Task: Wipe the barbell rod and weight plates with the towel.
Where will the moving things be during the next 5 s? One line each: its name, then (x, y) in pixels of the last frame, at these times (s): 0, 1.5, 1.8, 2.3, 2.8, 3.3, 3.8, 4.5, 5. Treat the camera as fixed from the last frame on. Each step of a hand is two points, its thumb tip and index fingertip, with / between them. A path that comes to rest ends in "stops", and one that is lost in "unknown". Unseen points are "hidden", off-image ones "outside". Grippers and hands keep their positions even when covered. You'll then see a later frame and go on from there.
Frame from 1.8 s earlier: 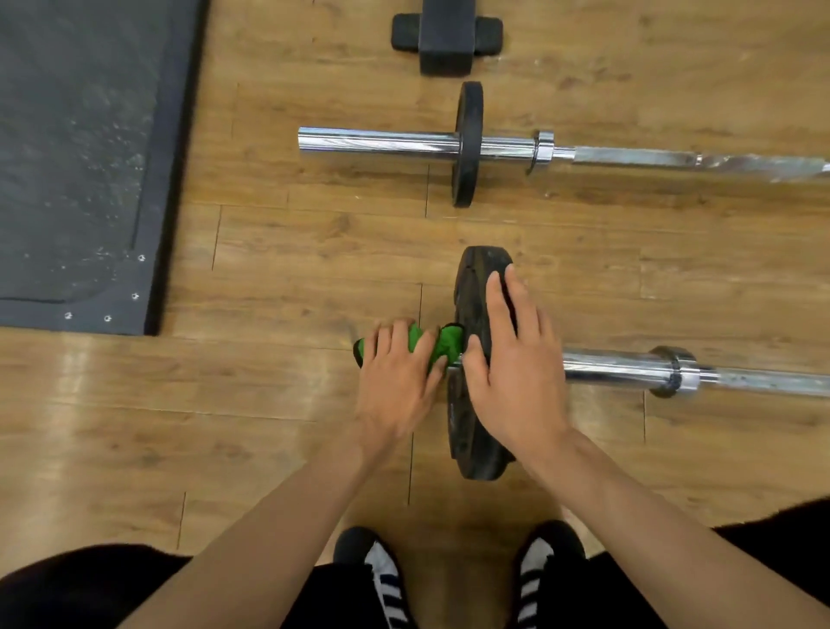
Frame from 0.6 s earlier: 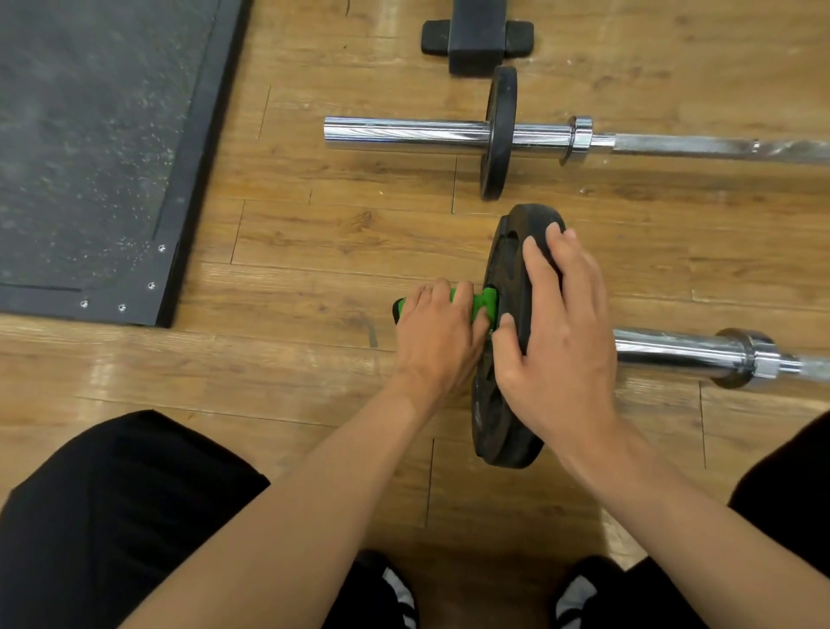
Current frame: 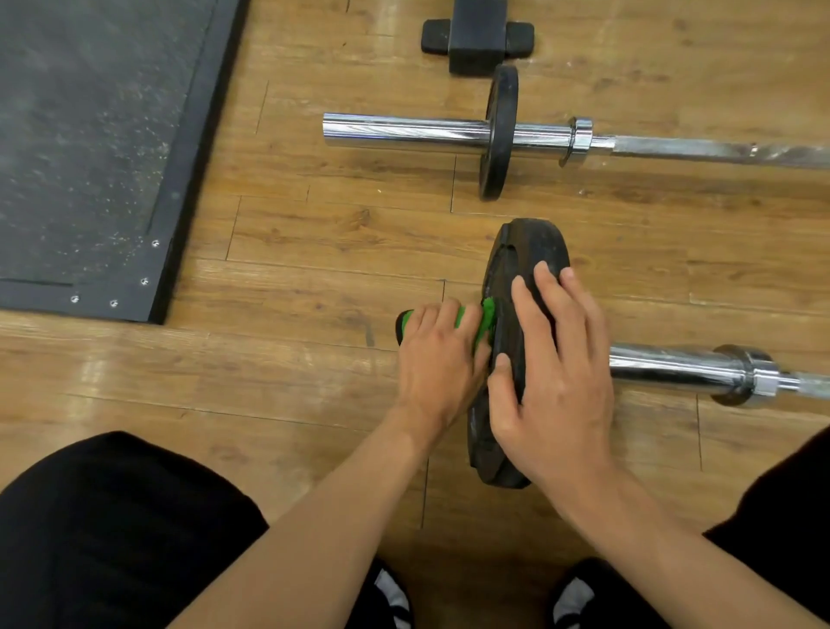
green towel: (456, 320) (462, 309) (459, 323) (475, 319) (455, 330) (466, 307) (445, 324) (463, 306) (461, 294)
barbell with large black weight plate: (747, 375) (746, 373) (746, 375) (738, 373) (735, 369) (733, 361) (727, 355) (731, 346) (736, 356)
left hand: (481, 337)/(468, 327) (471, 299)/(447, 306) (470, 337)/(456, 320) (477, 317)/(460, 326) (472, 362)/(469, 303) (475, 317)/(469, 301) (472, 359)/(463, 323) (462, 287)/(445, 296) (478, 294)/(467, 304)
right hand: (510, 348)/(527, 279) (500, 350)/(499, 295) (504, 357)/(499, 307) (501, 367)/(492, 317) (505, 350)/(498, 302) (507, 331)/(501, 289) (506, 328)/(499, 287) (506, 311)/(497, 271) (507, 328)/(498, 286)

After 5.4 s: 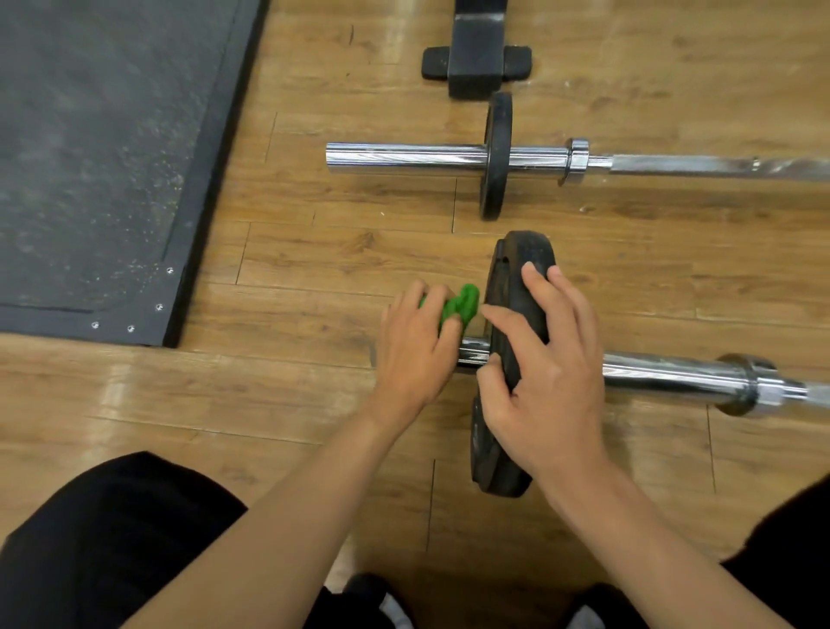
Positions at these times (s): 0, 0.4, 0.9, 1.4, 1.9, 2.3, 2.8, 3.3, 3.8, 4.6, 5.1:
green towel: (456, 306) (436, 240) (712, 318) (607, 317) (598, 341) (567, 332) (657, 359) (613, 406) (574, 425) (610, 383) (614, 361)
barbell with large black weight plate: (750, 385) (808, 380) (808, 380) (808, 380) (808, 380) outside outside (812, 447) (813, 472) (807, 428) (806, 395)
left hand: (450, 312)/(449, 317) (435, 246)/(430, 247) (725, 336)/(694, 314) (613, 326)/(595, 326) (620, 367)/(589, 304) (628, 345)/(598, 270) (604, 382)/(574, 285) (608, 417)/(576, 350) (604, 442)/(563, 385) (622, 374)/(592, 307) (630, 319)/(579, 231)
right hand: (497, 351)/(490, 309) (561, 317)/(576, 244) outside (750, 324)/(768, 266) (604, 323)/(587, 309) (569, 341)/(556, 305) (657, 362)/(653, 347) (611, 419)/(611, 392) (577, 449)/(575, 412) (588, 394)/(611, 360) (600, 363)/(610, 336)

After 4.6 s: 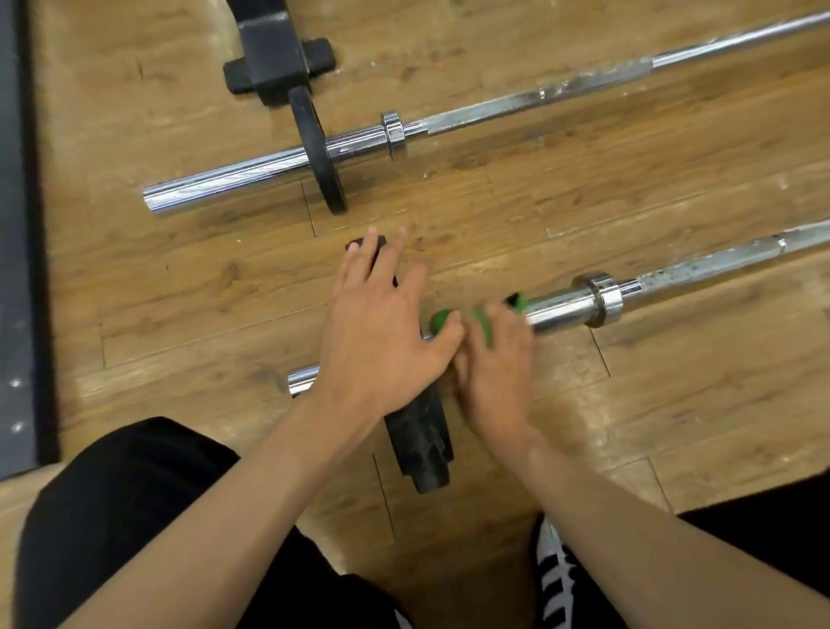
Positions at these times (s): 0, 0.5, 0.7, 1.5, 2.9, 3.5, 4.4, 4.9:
green towel: (477, 320) (472, 300) (481, 297) (452, 287) (466, 378) (505, 376) (491, 327) (442, 313)
barbell with large black weight plate: (600, 298) (591, 270) (594, 261) (589, 258) (579, 363) (590, 361) (581, 297) (576, 266)
left hand: (455, 311)/(422, 262) (439, 262)/(383, 198) (438, 254)/(390, 190) (441, 268)/(397, 222) (484, 466)/(463, 380) (462, 415)/(439, 341) (454, 339)/(415, 271) (442, 313)/(405, 239)
right hand: (464, 338)/(471, 301) (459, 307)/(464, 280) (480, 298)/(481, 273) (436, 301)/(440, 287) (444, 396)/(445, 374) (501, 372)/(502, 346) (488, 327)/(498, 305) (425, 327)/(429, 303)

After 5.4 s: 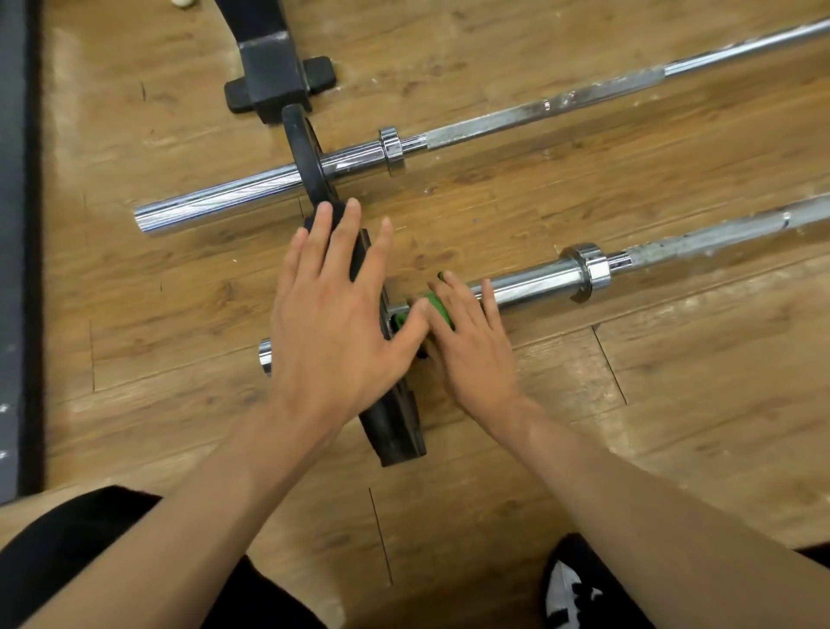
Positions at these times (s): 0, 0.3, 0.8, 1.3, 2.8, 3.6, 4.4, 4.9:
green towel: (433, 311) (490, 262) (439, 292) (431, 328) (548, 376) (673, 272) (597, 289) (587, 285)
barbell with large black weight plate: (587, 270) (580, 250) (591, 259) (609, 292) (635, 385) (628, 326) (686, 277) (661, 259)
left hand: (418, 286)/(375, 212) (412, 248)/(342, 180) (426, 298)/(360, 225) (398, 271)/(341, 201) (477, 454)/(440, 399) (454, 310)/(403, 275) (439, 259)/(392, 236) (425, 232)/(388, 213)
right hand: (430, 333)/(422, 297) (490, 266)/(502, 243) (428, 289)/(444, 277) (415, 328)/(433, 318) (542, 373)/(550, 363) (661, 263)/(676, 261) (591, 290)/(583, 258) (590, 300)/(584, 264)

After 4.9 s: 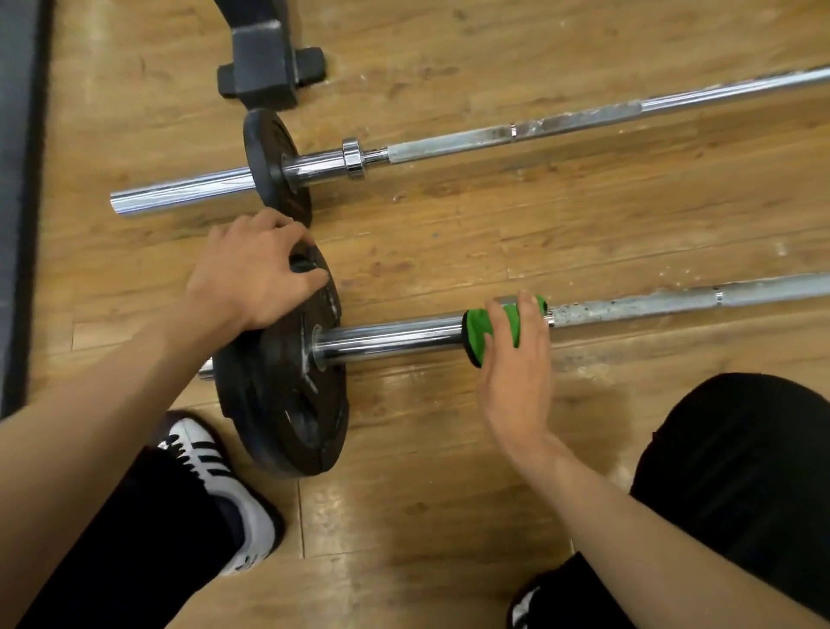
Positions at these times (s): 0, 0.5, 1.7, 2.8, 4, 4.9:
green towel: (498, 326) (496, 327) (488, 375) (501, 355) (482, 303) (487, 339)
barbell with large black weight plate: (555, 316) (560, 330) (573, 389) (570, 358) (557, 322) (570, 358)
left hand: (332, 266)/(311, 238) (338, 301)/(307, 258) (323, 362)/(281, 308) (327, 333)/(273, 289) (321, 278)/(264, 254) (336, 324)/(274, 265)
right hand: (499, 339)/(499, 305) (494, 335)/(500, 306) (487, 386)/(494, 365) (494, 364)/(496, 337) (484, 308)/(490, 290) (490, 353)/(492, 329)

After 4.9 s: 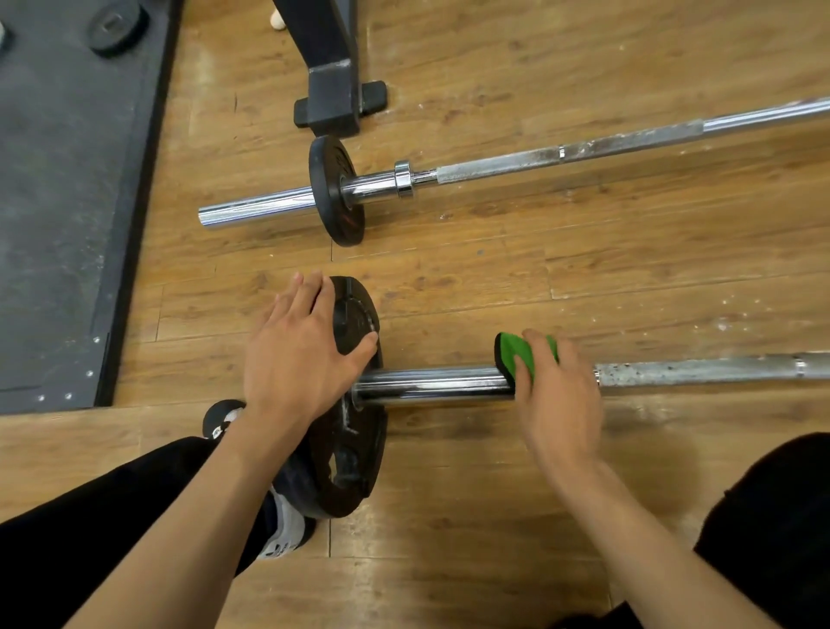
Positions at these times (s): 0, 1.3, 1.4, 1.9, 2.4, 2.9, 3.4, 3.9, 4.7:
green towel: (521, 354) (513, 351) (518, 360) (521, 360) (520, 354) (521, 335) (562, 325) (657, 307) (648, 308)
barbell with large black weight plate: (604, 376) (609, 372) (605, 371) (603, 368) (606, 355) (610, 342) (527, 338) (543, 329) (542, 327)
left hand: (371, 325)/(322, 270) (377, 314)/(328, 262) (377, 313)/(327, 261) (376, 304)/(329, 257) (376, 285)/(337, 245) (463, 354)/(441, 348) (502, 318)/(474, 315) (542, 312)/(510, 306) (548, 313)/(502, 300)
right hand: (523, 368)/(527, 344) (521, 342)/(521, 342) (527, 368)/(528, 350) (529, 368)/(527, 349) (524, 363)/(522, 339) (526, 335)/(526, 313) (572, 316)/(566, 299) (672, 304)/(672, 293) (627, 309)/(630, 281)

